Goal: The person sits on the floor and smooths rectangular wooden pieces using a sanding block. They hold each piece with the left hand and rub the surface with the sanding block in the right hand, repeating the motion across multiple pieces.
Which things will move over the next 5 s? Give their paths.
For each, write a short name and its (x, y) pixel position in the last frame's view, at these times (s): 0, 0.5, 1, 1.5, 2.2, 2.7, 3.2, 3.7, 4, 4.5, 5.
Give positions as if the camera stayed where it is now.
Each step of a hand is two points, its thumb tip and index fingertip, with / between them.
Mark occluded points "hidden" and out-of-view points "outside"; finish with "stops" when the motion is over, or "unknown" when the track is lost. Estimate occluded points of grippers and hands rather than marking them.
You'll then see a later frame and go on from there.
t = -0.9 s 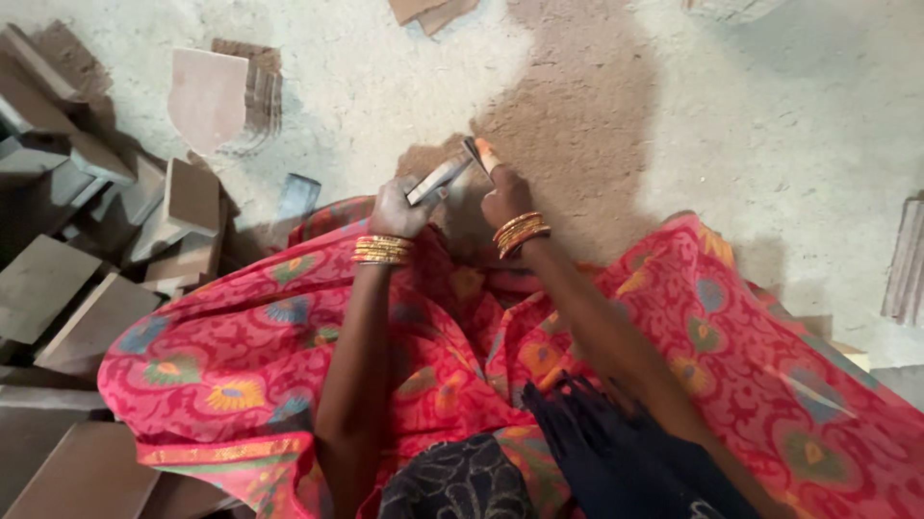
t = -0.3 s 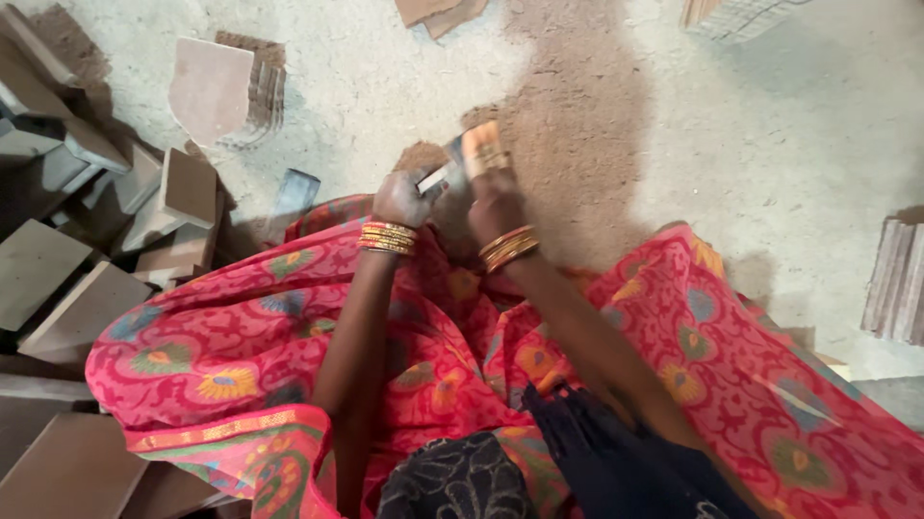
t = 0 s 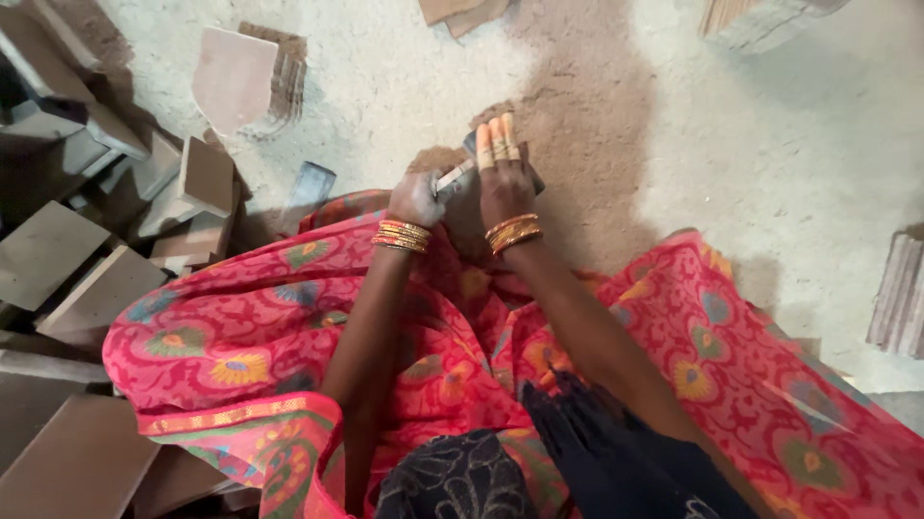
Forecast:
shield-shaped brown wooden piece: (456, 177) (442, 180) (442, 188) (473, 127) (512, 150) (512, 149) (513, 156) (507, 143) stops
dark sanding block: (498, 159) (449, 171) (446, 173) (566, 117) (524, 206) (509, 175) (543, 198) (497, 158) (499, 145) (529, 190) (599, 145)
left hand: (452, 188)/(450, 177) (460, 171)/(453, 147) (460, 175)/(454, 148) (471, 144)/(490, 140) (481, 181)/(470, 170) (482, 183)/(461, 164) (488, 183)/(482, 178) (467, 171)/(459, 155) (474, 177)/(461, 161) (460, 168)/(455, 146) (506, 156)/(513, 135)
right hand: (486, 155)/(484, 114) (465, 197)/(453, 178) (478, 187)/(461, 162) (551, 139)/(555, 94) (512, 199)/(502, 165) (497, 182)/(485, 136) (531, 185)/(522, 142) (491, 150)/(473, 109) (488, 149)/(473, 109) (512, 199)/(509, 155) (600, 157)/(594, 119)

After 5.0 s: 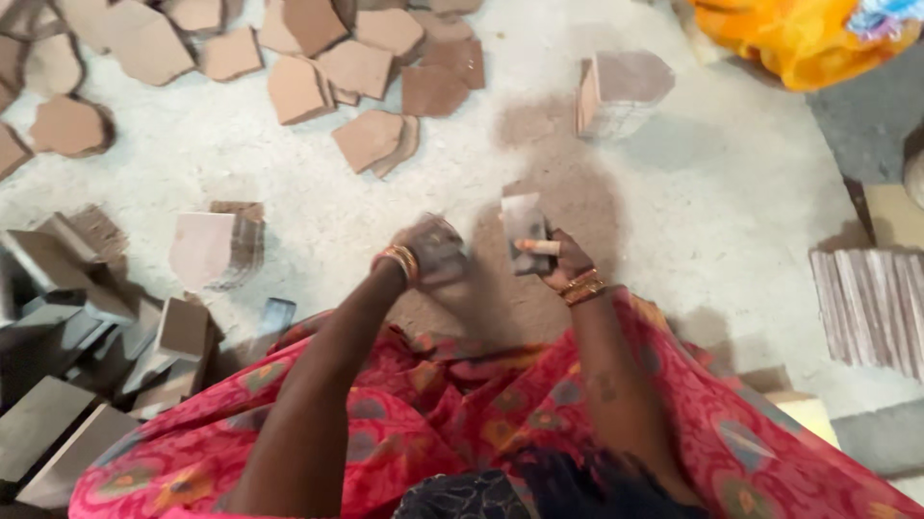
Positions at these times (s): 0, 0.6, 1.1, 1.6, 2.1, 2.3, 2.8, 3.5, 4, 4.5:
shield-shaped brown wooden piece: (439, 245) (410, 265) (396, 266) (409, 269) (411, 268) (408, 260) stops
dark sanding block: (524, 234) (451, 310) (449, 292) (462, 255) (465, 242) (444, 304) (421, 251) (437, 287) (445, 276) (446, 233)
left hand: (455, 258)/(459, 238) (388, 251)/(392, 237) (397, 263)/(401, 240) (412, 275)/(401, 227) (411, 275)/(405, 241) (400, 267)/(387, 243) (411, 286)/(382, 251) (428, 286)/(377, 248) (426, 281)/(385, 253) (424, 278)/(384, 243)
right hand: (526, 244)/(515, 214) (447, 321)/(431, 288) (443, 296)/(423, 265) (452, 268)/(434, 239) (456, 259)/(447, 241) (439, 307)/(423, 280) (416, 261)/(395, 231) (420, 294)/(410, 253) (431, 275)/(415, 243) (435, 234)/(425, 205)

